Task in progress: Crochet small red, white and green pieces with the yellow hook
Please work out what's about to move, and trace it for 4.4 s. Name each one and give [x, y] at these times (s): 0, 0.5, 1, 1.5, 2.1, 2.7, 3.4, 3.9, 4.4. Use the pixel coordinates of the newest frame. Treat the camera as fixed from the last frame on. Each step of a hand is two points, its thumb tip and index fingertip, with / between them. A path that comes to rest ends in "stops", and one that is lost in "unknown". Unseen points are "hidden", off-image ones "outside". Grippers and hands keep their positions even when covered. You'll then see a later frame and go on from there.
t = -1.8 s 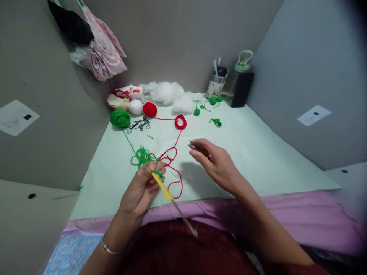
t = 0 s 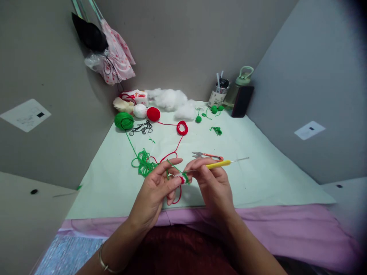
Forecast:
yellow crochet hook: [217, 165] [223, 188] [220, 167] [220, 163] [217, 211] [210, 205] [225, 173] [217, 177] [223, 182]
left hand: [185, 176]/[182, 161] [182, 177]/[181, 162] [186, 177]/[182, 158] [185, 176]/[181, 159] [180, 176]/[176, 161] [185, 177]/[176, 155] [182, 176]/[180, 160] stops
right hand: [201, 165]/[194, 168] [197, 182]/[187, 184] [201, 166]/[193, 172] [205, 165]/[196, 174] [186, 189]/[177, 187] [186, 185]/[179, 178] [203, 172]/[197, 174] [195, 175]/[187, 175] [200, 178]/[190, 178]

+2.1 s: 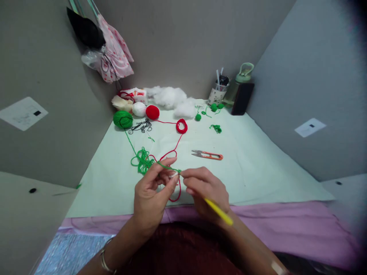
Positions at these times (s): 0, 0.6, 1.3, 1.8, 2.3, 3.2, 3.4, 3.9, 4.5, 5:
yellow crochet hook: [216, 208] [209, 202] [223, 170] [216, 175] [222, 180] [228, 173] [230, 188] [225, 205] [227, 194] [229, 177]
small red, white and green crochet piece: [178, 174] [179, 175] [179, 178] [181, 180] [181, 179] [185, 184] [186, 183] [185, 182] [181, 176] [181, 176]
left hand: [179, 174]/[175, 159] [184, 175]/[175, 153] [181, 173]/[179, 158] [183, 173]/[180, 159] [182, 173]/[179, 160] [189, 178]/[176, 154] [188, 179]/[175, 153] [190, 181]/[178, 158] [181, 171]/[173, 154] [185, 173]/[176, 157]
right hand: [185, 187]/[176, 185] [185, 183]/[178, 176] [202, 170]/[195, 171] [194, 173]/[186, 173] [199, 176]/[189, 175] [205, 175]/[194, 178] [202, 184]/[191, 182] [194, 189]/[184, 186] [199, 184]/[188, 181] [204, 174]/[195, 176]

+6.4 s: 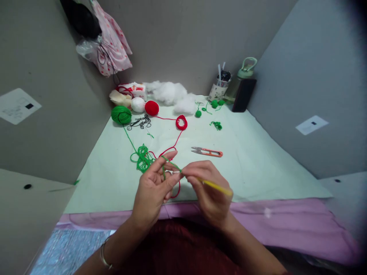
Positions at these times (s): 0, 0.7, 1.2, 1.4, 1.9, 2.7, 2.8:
yellow crochet hook: [217, 187] [217, 163] [225, 194] [226, 190] [217, 202] [222, 180] [225, 171]
left hand: [185, 173]/[176, 152] [185, 172]/[182, 158] stops
right hand: [187, 177]/[178, 172] [199, 164]/[191, 166] [197, 184]/[186, 183] [198, 183]/[186, 182] [188, 183]/[177, 179] [194, 174]/[186, 170] [200, 168]/[192, 168]

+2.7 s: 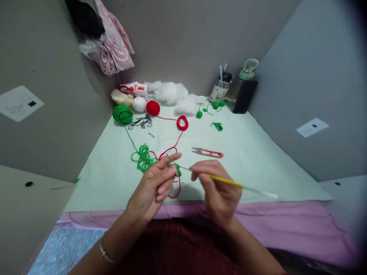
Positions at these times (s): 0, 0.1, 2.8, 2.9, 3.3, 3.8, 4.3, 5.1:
yellow crochet hook: [224, 180] [227, 171] hidden hidden hidden hidden [212, 171] [218, 163]
small red, white and green crochet piece: [177, 170] [177, 170] hidden hidden hidden hidden [185, 163] [184, 171]
right hand: [196, 174]/[188, 170] [203, 168]/[194, 168] unknown

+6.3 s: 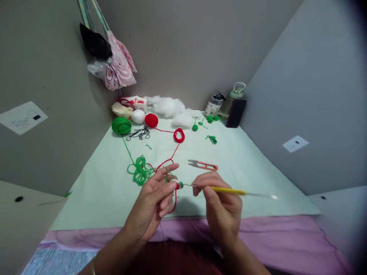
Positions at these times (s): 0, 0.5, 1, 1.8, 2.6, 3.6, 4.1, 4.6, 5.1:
yellow crochet hook: [227, 190] [223, 197] [217, 176] [196, 226] [228, 187] [229, 187] [224, 188] [216, 197] [214, 179]
small red, white and green crochet piece: [178, 185] [178, 183] [183, 188] [178, 188] [179, 185] [180, 189] [181, 190] [184, 194] [183, 193]
left hand: [183, 182]/[180, 166] [183, 180]/[182, 169] [183, 183]/[183, 171] [185, 186]/[181, 170] [183, 182]/[182, 168] [183, 184]/[178, 181] [183, 185]/[179, 182] [188, 188]/[181, 174] [183, 188]/[177, 169]
right hand: [201, 186]/[192, 186] [195, 188]/[188, 183] [202, 178]/[194, 181] [186, 196]/[176, 192] [202, 183]/[196, 184] [206, 182]/[200, 182] [203, 184]/[196, 185] [193, 191]/[185, 192] [200, 179]/[192, 186]

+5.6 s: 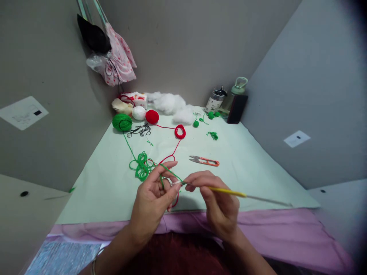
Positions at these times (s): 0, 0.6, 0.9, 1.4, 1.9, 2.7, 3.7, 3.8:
yellow crochet hook: [226, 192] [225, 195] [216, 191] [210, 182] [220, 172] [227, 180] [224, 190] [223, 180]
left hand: [186, 183]/[177, 165] [182, 178]/[179, 162] [188, 182]/[181, 162] [186, 179]/[183, 166] [183, 179]/[182, 167] [182, 177]/[181, 163] stops
right hand: [201, 187]/[190, 189] [198, 187]/[188, 185] [189, 184]/[181, 182] [191, 177]/[184, 178] [205, 172]/[196, 177] [202, 179]/[193, 178] [195, 183]/[188, 179] [198, 178]/[191, 178]

